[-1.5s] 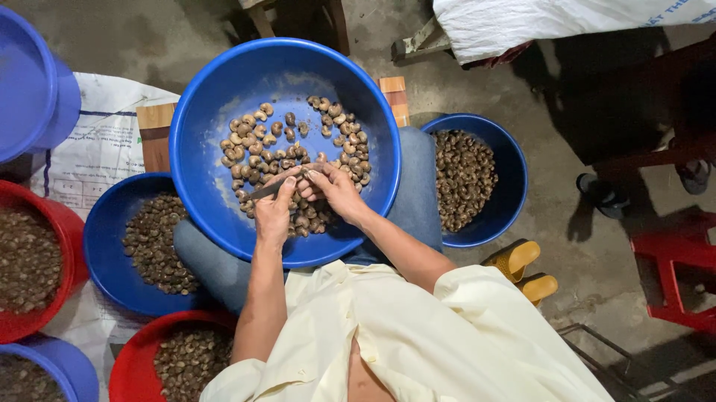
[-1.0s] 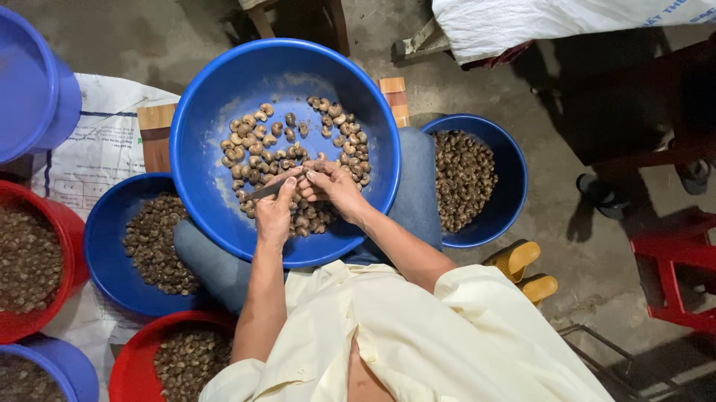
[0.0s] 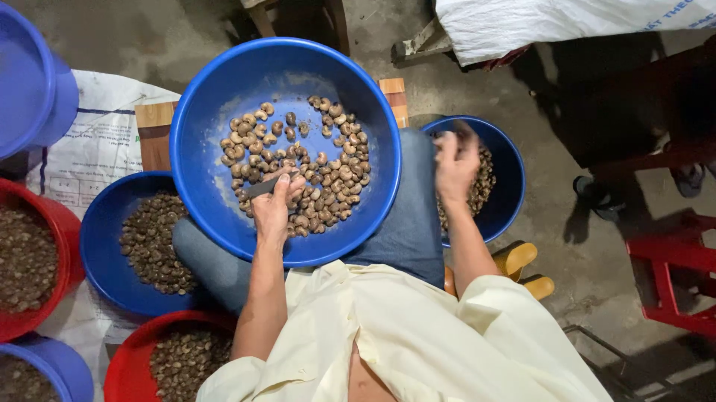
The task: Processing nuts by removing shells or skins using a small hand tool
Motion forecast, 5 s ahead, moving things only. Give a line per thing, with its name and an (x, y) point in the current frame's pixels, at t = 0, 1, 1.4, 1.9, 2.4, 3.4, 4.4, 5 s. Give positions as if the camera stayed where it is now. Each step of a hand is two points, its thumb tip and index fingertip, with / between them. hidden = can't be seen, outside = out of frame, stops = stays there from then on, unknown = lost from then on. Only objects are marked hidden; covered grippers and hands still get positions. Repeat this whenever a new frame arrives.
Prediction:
left hand: (288, 177)/(291, 172) (271, 174)/(272, 164) (273, 175)/(273, 166) (291, 167)/(292, 168) (293, 178)/(295, 171) stops
right hand: (449, 133)/(455, 121) (305, 191)/(299, 188) (301, 192)/(306, 187) (304, 174)/(302, 176) (301, 179)/(300, 167) stops

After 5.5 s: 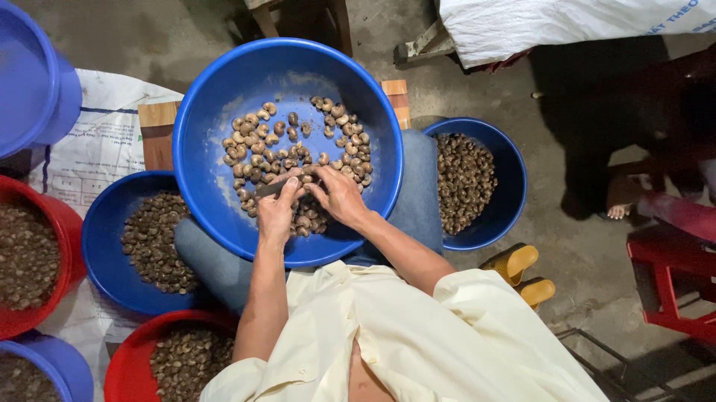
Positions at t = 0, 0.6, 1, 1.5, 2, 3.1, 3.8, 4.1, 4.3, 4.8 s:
handful of cashew nuts: (310, 176) (312, 176) (311, 176) (364, 148) (463, 166) hidden hidden hidden hidden hidden
right hand: (306, 185)/(305, 169) (307, 178)/(305, 176) (311, 173)/(305, 178) (362, 144)/(359, 135) (452, 157)/(451, 155) (315, 200)/(315, 200) (308, 206)/(319, 196) (310, 181)/(308, 179) (306, 187)/(308, 178) (308, 178)/(304, 171)

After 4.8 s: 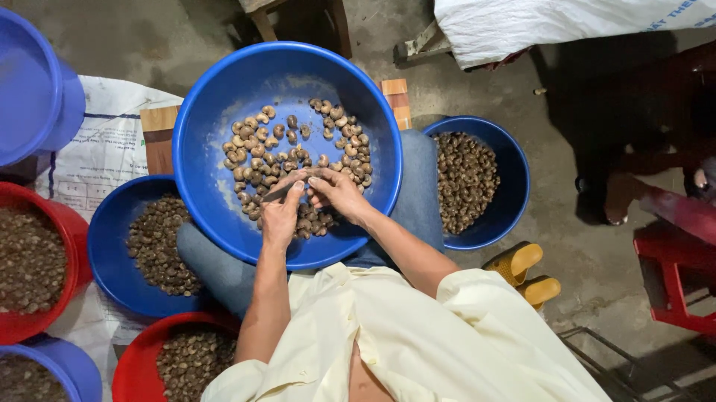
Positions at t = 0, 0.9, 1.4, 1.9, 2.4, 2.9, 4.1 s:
handful of cashew nuts: (311, 180) (313, 178) (313, 178) (311, 177) (313, 174) (318, 172) (463, 153)
right hand: (308, 179)/(304, 172) (309, 182)/(308, 170) (310, 186)/(309, 173) (308, 184)/(311, 172) (313, 177)/(307, 172) (315, 173)/(312, 172) (457, 142)/(462, 141)

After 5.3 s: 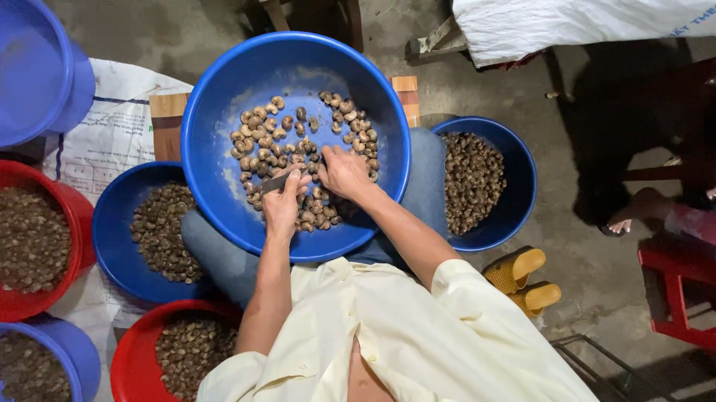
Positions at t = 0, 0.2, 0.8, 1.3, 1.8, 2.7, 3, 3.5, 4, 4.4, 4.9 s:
handful of cashew nuts: (327, 160) (319, 165) (319, 169) (316, 170) (314, 169) (318, 172) (316, 172) (318, 172) (319, 170) (317, 172) (390, 140)
right hand: (319, 167)/(326, 160) (313, 173)/(319, 167) (313, 171)/(315, 166) (311, 172)/(314, 168) (314, 168)/(313, 170) (313, 174)/(316, 168) (314, 171)/(314, 166) (317, 174)/(319, 163) (317, 173)/(320, 161) (312, 175)/(315, 166) (379, 137)/(380, 135)

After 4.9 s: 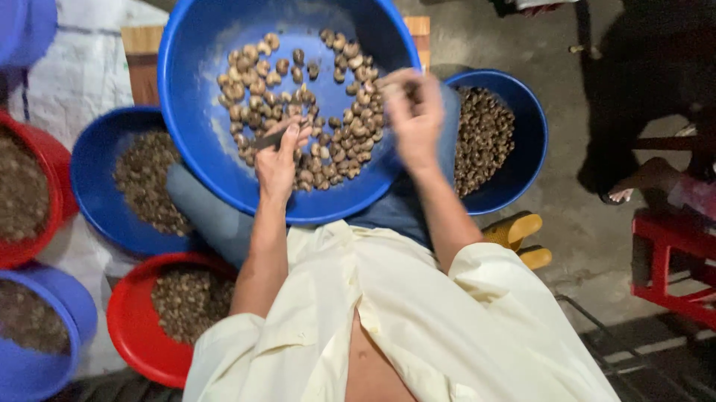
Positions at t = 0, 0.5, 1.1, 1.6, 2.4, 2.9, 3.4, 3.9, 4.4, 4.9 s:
small dark knife: (272, 138) (258, 155) (261, 158) (252, 160) (276, 157) (272, 159) (271, 157) (267, 162) (267, 160) (276, 160)
handful of cashew nuts: (403, 92) (498, 126) hidden hidden hidden hidden hidden hidden hidden hidden
handful of cashew nuts: hidden hidden (332, 114) (325, 122) (317, 140) stops
left hand: (294, 128)/(300, 120) (281, 140)/(286, 136) (283, 143)/(288, 136) (272, 149)/(278, 142) (299, 144)/(302, 136) (296, 145)/(299, 137) (295, 145)/(298, 138) (293, 151)/(297, 142) (288, 148)/(293, 140) (299, 148)/(303, 141)
right hand: (390, 88)/(392, 85) (487, 115)/(505, 108) (333, 120)/(328, 109) (319, 130)/(325, 122) (313, 145)/(308, 136) (310, 153)/(310, 139) (308, 149)/(307, 138) (305, 154)/(307, 140) (305, 146)/(304, 137) (312, 149)/(308, 137)

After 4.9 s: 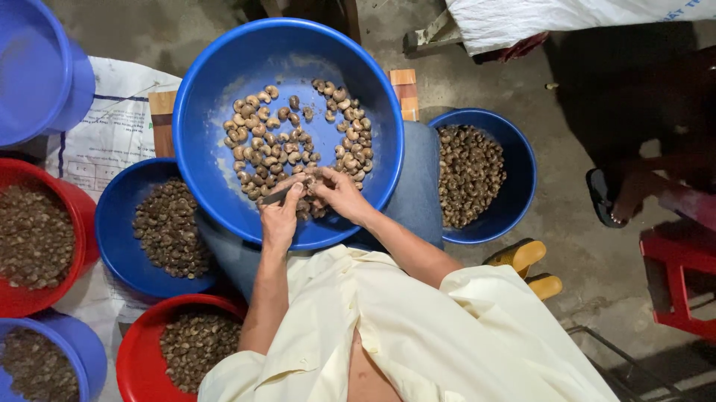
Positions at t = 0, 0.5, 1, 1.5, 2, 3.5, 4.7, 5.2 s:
handful of cashew nuts: (313, 180) (315, 176) (315, 178) (315, 178) (315, 176) (461, 151) hidden hidden
right hand: (311, 185)/(308, 175) (311, 180)/(306, 171) (316, 176)/(307, 176) (318, 176)/(308, 178) (318, 172)/(312, 179) (449, 148)/(461, 136) (335, 170)/(329, 168) (337, 171)/(336, 170)

